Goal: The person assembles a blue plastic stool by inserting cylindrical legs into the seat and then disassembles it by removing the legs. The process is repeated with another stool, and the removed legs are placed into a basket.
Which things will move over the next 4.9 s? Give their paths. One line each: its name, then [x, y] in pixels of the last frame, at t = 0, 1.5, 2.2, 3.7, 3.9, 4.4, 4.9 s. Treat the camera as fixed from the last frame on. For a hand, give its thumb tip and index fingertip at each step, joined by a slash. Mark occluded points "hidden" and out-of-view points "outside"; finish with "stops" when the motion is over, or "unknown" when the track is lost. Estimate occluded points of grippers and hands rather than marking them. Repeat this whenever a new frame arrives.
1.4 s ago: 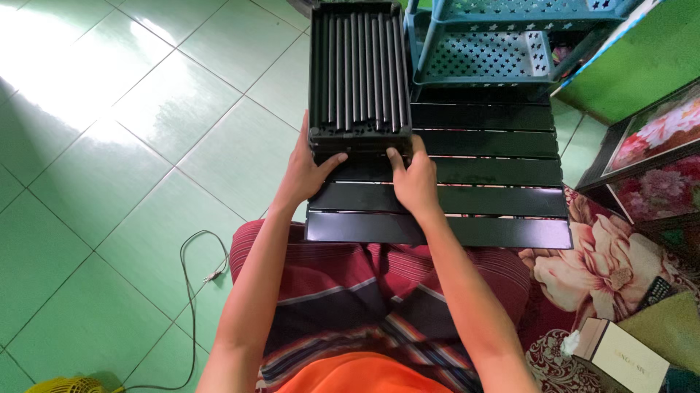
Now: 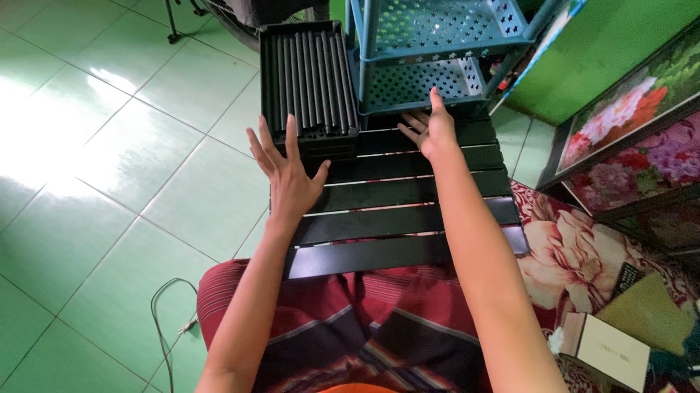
blue tiered plastic rack: [427, 60] [427, 60] [467, 102] [461, 97] stops
blue basket tier with legs: [448, 13] [448, 13] outside outside stops
left hand: [327, 163]/[289, 116] [394, 174]/[385, 147] [404, 161]/[396, 146] [416, 184]/[410, 152] [422, 184]/[420, 154] [482, 179]/[486, 148] [471, 168]/[483, 151]
right hand: [435, 81]/[420, 92] [547, 171]/[538, 178] [524, 166]/[526, 163] [511, 159]/[514, 157] [507, 159]/[512, 160] [503, 161]/[507, 162] [501, 162]/[506, 165]

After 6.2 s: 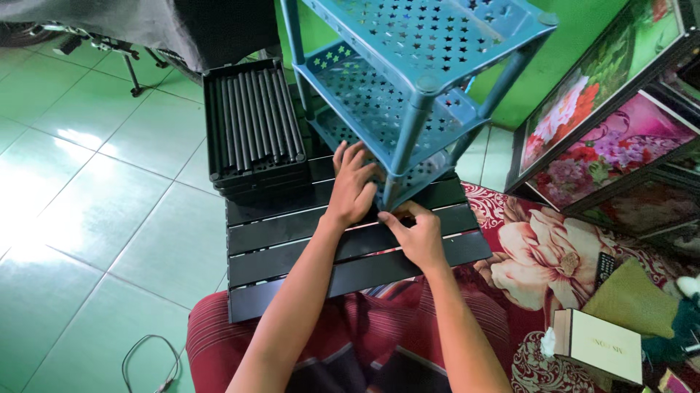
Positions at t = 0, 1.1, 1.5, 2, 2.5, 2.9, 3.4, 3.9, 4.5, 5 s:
blue tiered plastic rack: [392, 122] [372, 133] [382, 120] [382, 127] [366, 126] [363, 125] [371, 122] [373, 116] stops
blue basket tier with legs: [427, 31] [401, 29] outside outside outside outside [400, 0] [403, 14] [400, 23] [403, 39]
left hand: [374, 186]/[379, 178] [354, 184]/[315, 163] [377, 99]/[363, 92] [369, 101]/[364, 84] [376, 91]/[365, 106] [383, 99]/[375, 112] [393, 171]/[380, 121] [387, 171]/[382, 128] [388, 179]/[388, 144] [387, 179]/[385, 152]
right hand: [382, 215]/[390, 213] [423, 173]/[425, 170] [400, 88]/[414, 74] [387, 83]/[375, 33] [370, 68]/[381, 51] [371, 77]/[378, 56] [416, 90]/[434, 57] [336, 105]/[368, 116] [358, 107]/[371, 129] [350, 135]/[377, 136]

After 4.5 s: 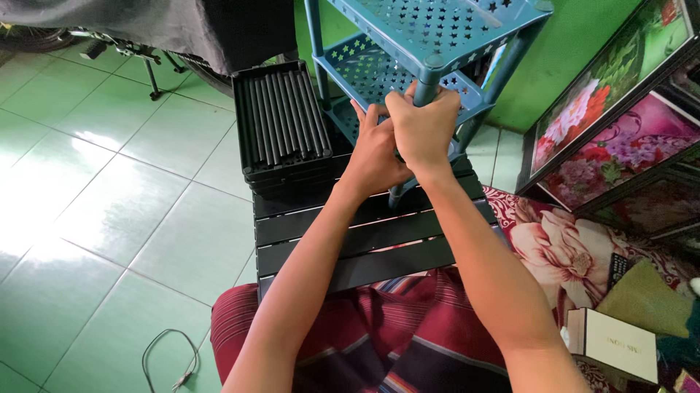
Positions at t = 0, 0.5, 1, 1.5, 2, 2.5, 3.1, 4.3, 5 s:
blue tiered plastic rack: [399, 107] [403, 106] [401, 104] [401, 102] [418, 105] [428, 116] [417, 107] [407, 96] [408, 107]
blue basket tier with legs: [437, 22] [440, 35] [437, 38] [437, 31] [455, 37] [453, 35] outside outside outside
left hand: [419, 165]/[420, 132] [418, 166]/[416, 140] [416, 149]/[408, 99] [416, 164]/[413, 141] [416, 158]/[405, 94] [399, 146]/[357, 71] [449, 131]/[440, 116] [440, 118]/[432, 125] [442, 109]/[445, 89]
right hand: [397, 96]/[409, 115] [393, 119]/[418, 120] [380, 98]/[395, 118] [390, 85]/[408, 115] [416, 109]/[414, 104] [498, 82]/[500, 72] [480, 91]/[484, 91] [450, 84]/[465, 92] [462, 90]/[466, 84]

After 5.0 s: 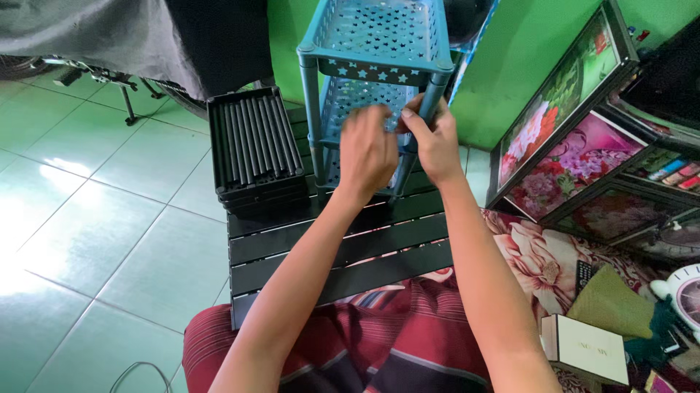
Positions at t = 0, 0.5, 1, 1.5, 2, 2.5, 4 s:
blue tiered plastic rack: [361, 129] [365, 134] [362, 137] [371, 130] [376, 135] [383, 131] [382, 140]
blue basket tier with legs: [380, 31] [383, 33] [385, 37] [382, 36] [387, 47] [395, 48] [401, 58]
left hand: [390, 130]/[391, 112] [431, 112]/[453, 56] [432, 112]/[456, 61] [407, 160]/[391, 118] [419, 174]/[397, 157] [387, 181]/[370, 160] [435, 174]/[428, 149]
right hand: [406, 113]/[410, 108] [412, 108]/[408, 114] [417, 108]/[410, 116] [433, 99]/[408, 98] [514, 115]/[465, 107] [468, 117]/[486, 99] [457, 138]/[468, 142]

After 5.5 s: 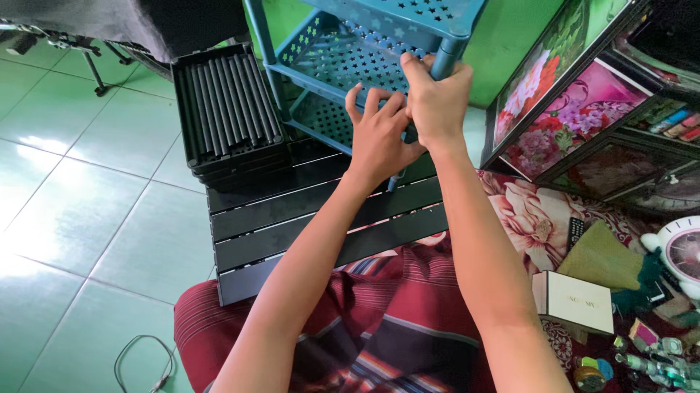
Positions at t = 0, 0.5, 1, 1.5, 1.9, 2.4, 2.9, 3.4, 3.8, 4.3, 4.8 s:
blue tiered plastic rack: [352, 90] [354, 86] [372, 89] [375, 99] [351, 100] [337, 108] [346, 86] [348, 88] [342, 88] [346, 85] [343, 80]
blue basket tier with legs: [405, 13] [419, 17] [425, 18] [395, 13] [370, 16] [357, 20] outside outside outside outside outside
left hand: [427, 139]/[414, 115] [426, 137]/[410, 108] [421, 143]/[407, 113] [356, 130]/[353, 68] [360, 142]/[344, 110] [404, 128]/[381, 106] [396, 118]/[385, 94] [395, 119]/[382, 109] [405, 123]/[386, 103] [408, 126]/[383, 107] [388, 115]/[379, 75]
right hand: [407, 53]/[420, 85] [408, 56]/[431, 75] [462, 79]/[464, 61] [442, 60]/[452, 41] [417, 61]/[425, 59] [391, 55]/[402, 72] [390, 55]/[400, 73] [394, 58]/[397, 81] [386, 66]/[401, 85] [385, 65]/[400, 74] [388, 57]/[394, 70]

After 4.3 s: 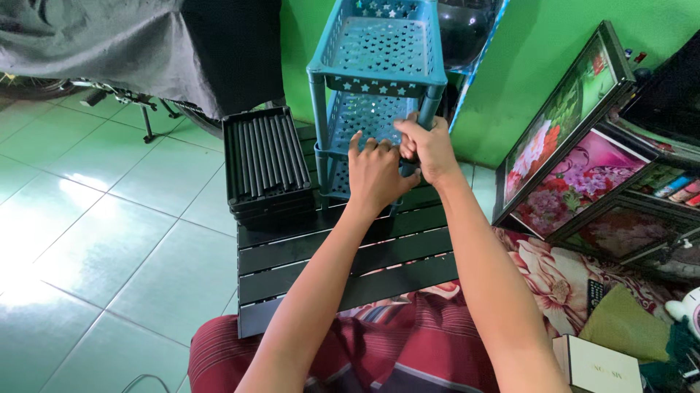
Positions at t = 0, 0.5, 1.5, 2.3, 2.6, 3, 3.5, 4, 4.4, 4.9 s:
blue tiered plastic rack: [366, 140] [366, 136] [367, 157] [360, 153] [364, 165] stops
blue basket tier with legs: [380, 46] [378, 47] [378, 49] [381, 48] [386, 56] [376, 62] [370, 86] [327, 88] [320, 90] [299, 103]
left hand: [417, 175]/[395, 158] [400, 164]/[393, 132] [394, 110]/[427, 76] [329, 114]/[316, 91] [330, 111]/[317, 86] [325, 117]/[318, 98] [309, 117]/[327, 111] [321, 121]/[303, 101] [323, 123]/[301, 101] [346, 145]/[358, 144]
right hand: [398, 124]/[411, 131] [401, 118]/[406, 128] [406, 111]/[414, 127] [457, 79]/[426, 87] [467, 63]/[424, 83] [444, 79]/[418, 81] [421, 121]/[420, 88] [372, 163]/[387, 114] [384, 190]/[444, 154] [423, 120]/[410, 123]

